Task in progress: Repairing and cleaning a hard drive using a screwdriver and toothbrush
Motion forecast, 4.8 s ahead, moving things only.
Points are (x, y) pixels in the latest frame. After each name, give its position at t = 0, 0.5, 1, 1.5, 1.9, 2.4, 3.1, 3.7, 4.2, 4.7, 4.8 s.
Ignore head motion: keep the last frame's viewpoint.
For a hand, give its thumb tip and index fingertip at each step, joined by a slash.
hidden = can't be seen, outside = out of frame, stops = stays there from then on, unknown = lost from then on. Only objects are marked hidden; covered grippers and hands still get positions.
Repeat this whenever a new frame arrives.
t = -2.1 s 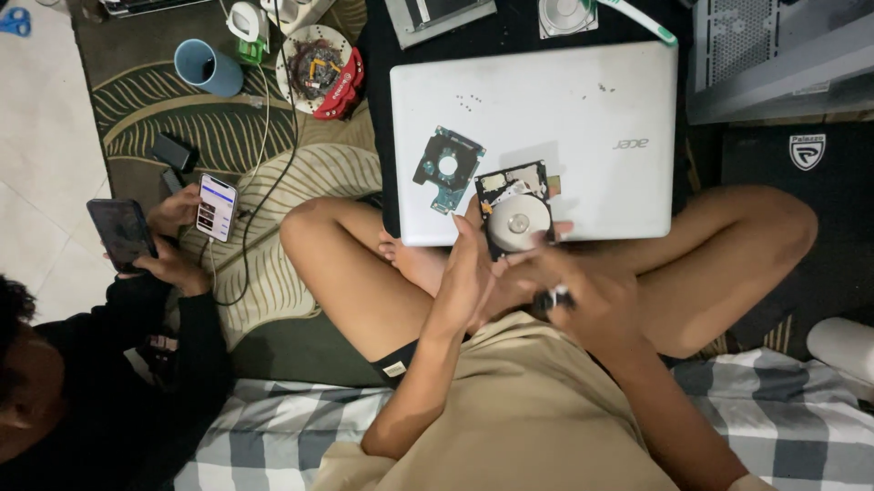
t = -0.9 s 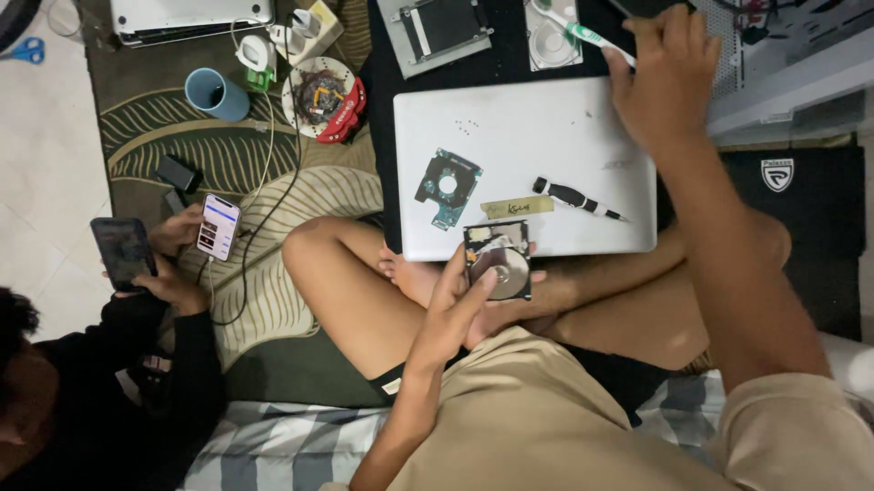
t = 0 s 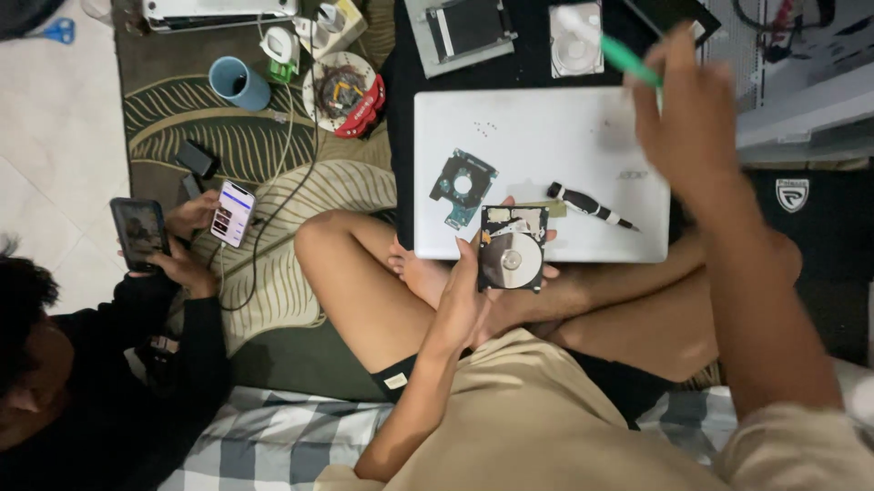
open hard drive with exposed platter: (512, 247) (517, 239) (522, 243) (520, 244) (515, 243) (490, 226) (493, 218) (513, 238) (517, 240) (507, 240) (508, 241)
green and white toothbrush: (621, 57) (597, 263) (567, 267) (552, 268) (576, 239) (550, 296) (534, 300) (531, 269) (528, 265) (552, 260) (587, 242)
left hand: (460, 235)/(514, 203) (463, 212)/(505, 189) (457, 225)/(508, 201) (451, 223)/(507, 204) (453, 219)/(507, 198) (431, 215)/(476, 185) (453, 225)/(495, 200) (441, 244)/(505, 212) (443, 246)/(508, 216) (458, 235)/(497, 212) (475, 226)/(509, 204)
right hand: (636, 81)/(652, 70) (604, 286)/(603, 256) (588, 296)/(580, 258) (579, 294)/(565, 261) (596, 263)/(586, 239) (569, 309)/(565, 293) (548, 324)/(544, 308) (541, 291)/(535, 271) (547, 288)/(541, 265) (567, 281)/(561, 259) (597, 261)/(594, 241)

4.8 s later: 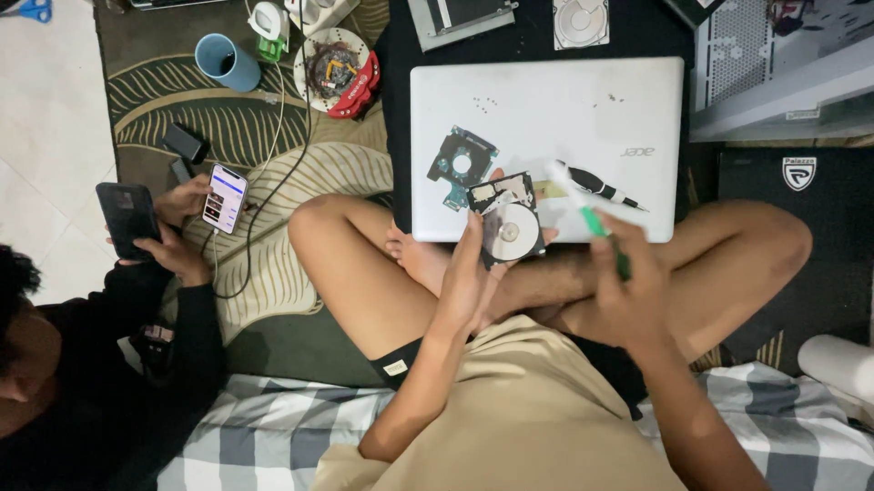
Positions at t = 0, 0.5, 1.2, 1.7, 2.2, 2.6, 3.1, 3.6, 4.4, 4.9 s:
open hard drive with exposed platter: (507, 220) (496, 234) (488, 234) (478, 233) (470, 228) (484, 243) (495, 247) (479, 255) (485, 239) (480, 233)
green and white toothbrush: (590, 218) (567, 272) (523, 282) (553, 263) (528, 288) (553, 248) (533, 253) (549, 242) (540, 254) (534, 264)
left hand: (471, 205)/(507, 181) (473, 213)/(497, 182) (442, 202)/(528, 182) (434, 200)/(512, 178) (413, 216)/(454, 179) (439, 217)/(478, 173) (425, 229)/(496, 183) (414, 241)/(479, 185) (421, 232)/(410, 219) (394, 213)/(497, 176)
right hand: (599, 240)/(596, 218) (575, 287)/(569, 262) (552, 300)/(546, 283) (570, 286)/(560, 260) (538, 312)/(539, 290) (571, 275)/(565, 252) (559, 275)/(547, 253) (568, 267)/(555, 241) (586, 288)/(555, 249) (565, 283)/(546, 259)

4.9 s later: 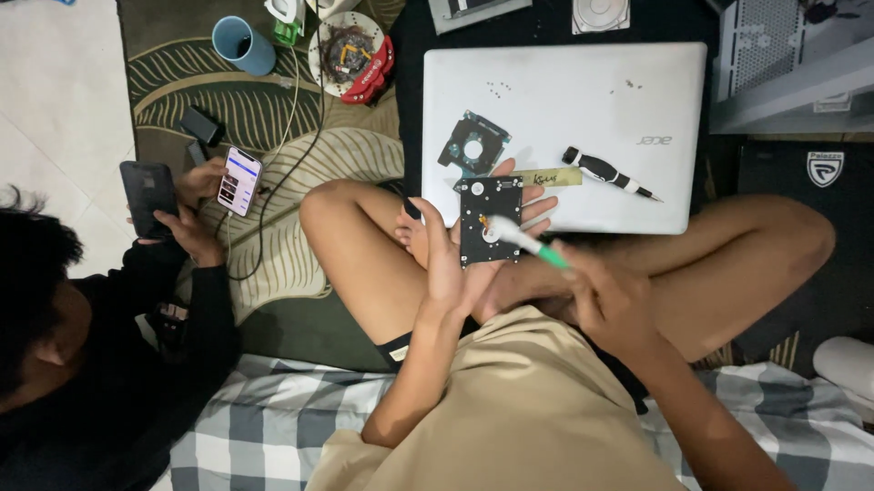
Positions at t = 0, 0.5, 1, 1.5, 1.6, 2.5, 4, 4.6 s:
open hard drive with exposed platter: (490, 220) (493, 232) (506, 232) (512, 230) (514, 231) (501, 239) (484, 205) (483, 208)
green and white toothbrush: (545, 254) (569, 262) (560, 243) (546, 247) (553, 234) (607, 229) (534, 280) (530, 272)
left hand: (405, 197)/(509, 164) (478, 212)/(486, 182) (441, 205)/(508, 181) (427, 212)/(508, 176) (426, 215)/(510, 174) (472, 201)/(495, 186) (410, 206)/(449, 184) (409, 203)/(461, 159)
right hand: (576, 273)/(557, 249) (588, 285)/(577, 256) (590, 268)/(573, 241) (570, 268)/(558, 245) (574, 264)/(558, 235) (616, 244)/(606, 214) (550, 297)/(546, 281) (551, 293)/(548, 279)

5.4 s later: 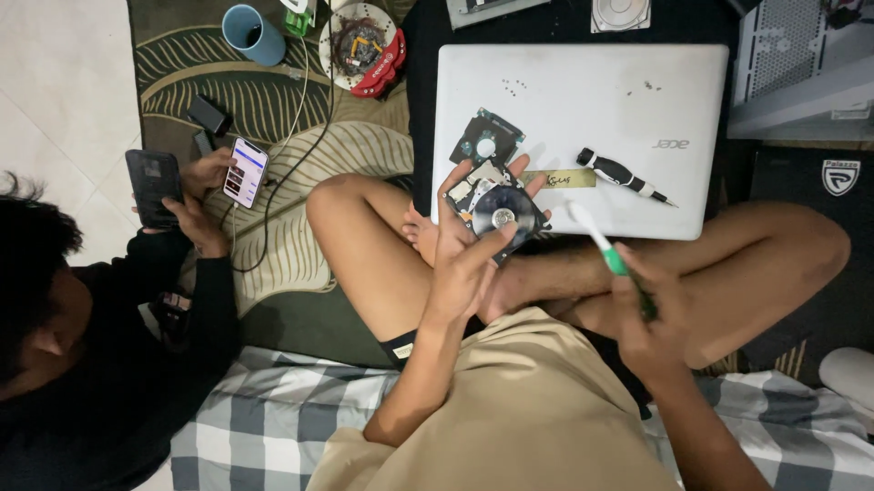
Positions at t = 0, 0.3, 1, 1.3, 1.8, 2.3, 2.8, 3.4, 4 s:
open hard drive with exposed platter: (497, 209) (500, 211) (510, 243) (502, 252) (487, 246) (488, 249) (482, 245) (498, 265) (514, 279)
green and white toothbrush: (610, 256) (610, 261) (567, 261) (553, 272) (557, 240) (540, 250) (550, 267) (600, 237) (575, 224)
left hand: (515, 230)/(469, 164) (505, 229)/(472, 152) (467, 202)/(515, 168) (494, 203)/(516, 205) (439, 198)/(509, 164) (425, 201)/(512, 152) (433, 191)/(507, 151) (442, 227)/(542, 207) (469, 234)/(533, 221)
right hand: (624, 282)/(621, 250) (619, 284)/(621, 255) (583, 286)/(581, 255) (585, 282)/(576, 259) (570, 266)/(564, 239) (558, 276)/(549, 249) (567, 293)/(565, 263) (577, 263)/(569, 239) (524, 262)/(549, 248)

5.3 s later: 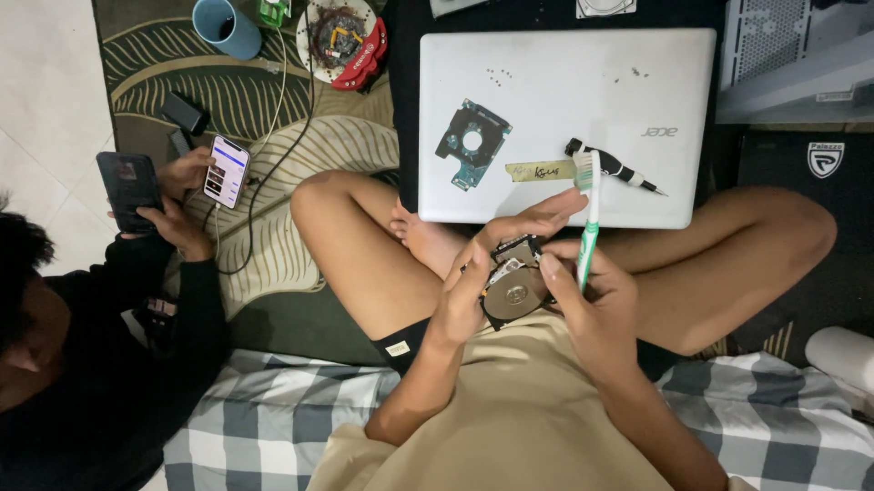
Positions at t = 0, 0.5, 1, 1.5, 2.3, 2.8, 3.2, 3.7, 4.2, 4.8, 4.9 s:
open hard drive with exposed platter: (512, 282) (516, 285) (520, 254) (518, 254) (518, 254) (520, 250) (524, 249) (513, 252) stops
green and white toothbrush: (590, 226) (596, 223) (608, 233) (605, 233) (604, 233) (606, 228) (606, 214) (592, 227) stops
left hand: (475, 243)/(555, 224) (487, 252)/(568, 229) (519, 222)/(514, 203) (540, 242)/(505, 217) (537, 243)/(504, 216) (538, 245)/(507, 214) (542, 252)/(523, 209) (534, 239)/(508, 221) stops
right hand: (542, 266)/(541, 257) (541, 267)/(544, 258) (558, 267)/(560, 256) (556, 264)/(558, 254) (556, 264)/(556, 253) (560, 258)/(559, 249) (566, 250)/(556, 246) (547, 257)/(546, 251) stops

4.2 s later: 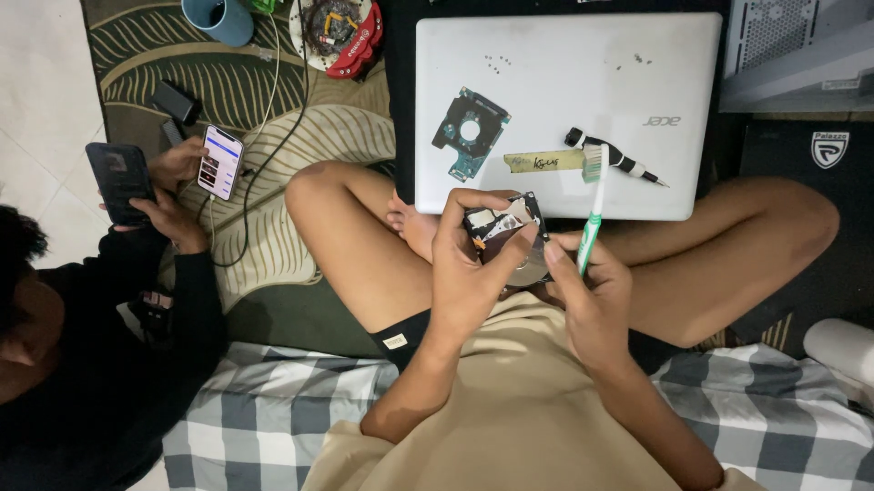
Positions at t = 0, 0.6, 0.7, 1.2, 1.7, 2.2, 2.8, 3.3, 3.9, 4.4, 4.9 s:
open hard drive with exposed platter: (511, 241) (511, 242) (511, 241) (512, 242) (513, 243) (493, 234) (449, 272) (458, 271) (472, 285) (475, 285) (520, 181)
green and white toothbrush: (594, 217) (595, 217) (595, 217) (598, 218) (598, 219) (541, 251) outside outside hidden hidden outside
silver hard drive cover: outside outside outside outside outside outside outside outside outside outside (784, 73)
left hand: (535, 231)/(506, 209) (535, 229)/(505, 208) (532, 229)/(505, 210) (540, 232)/(508, 209) (537, 228)/(509, 208) (514, 233)/(499, 186) (448, 250)/(474, 232) (464, 258)/(477, 230) (482, 289)/(479, 230) (481, 285)/(473, 235) (526, 182)/(495, 132)
right hand: (548, 247)/(547, 238) (548, 247)/(547, 239) (548, 247)/(547, 238) (549, 248)/(548, 240) (551, 249)/(548, 238) (509, 275)/(510, 249) (729, 33)/outside outside outside outside (753, 129)/(780, 121)

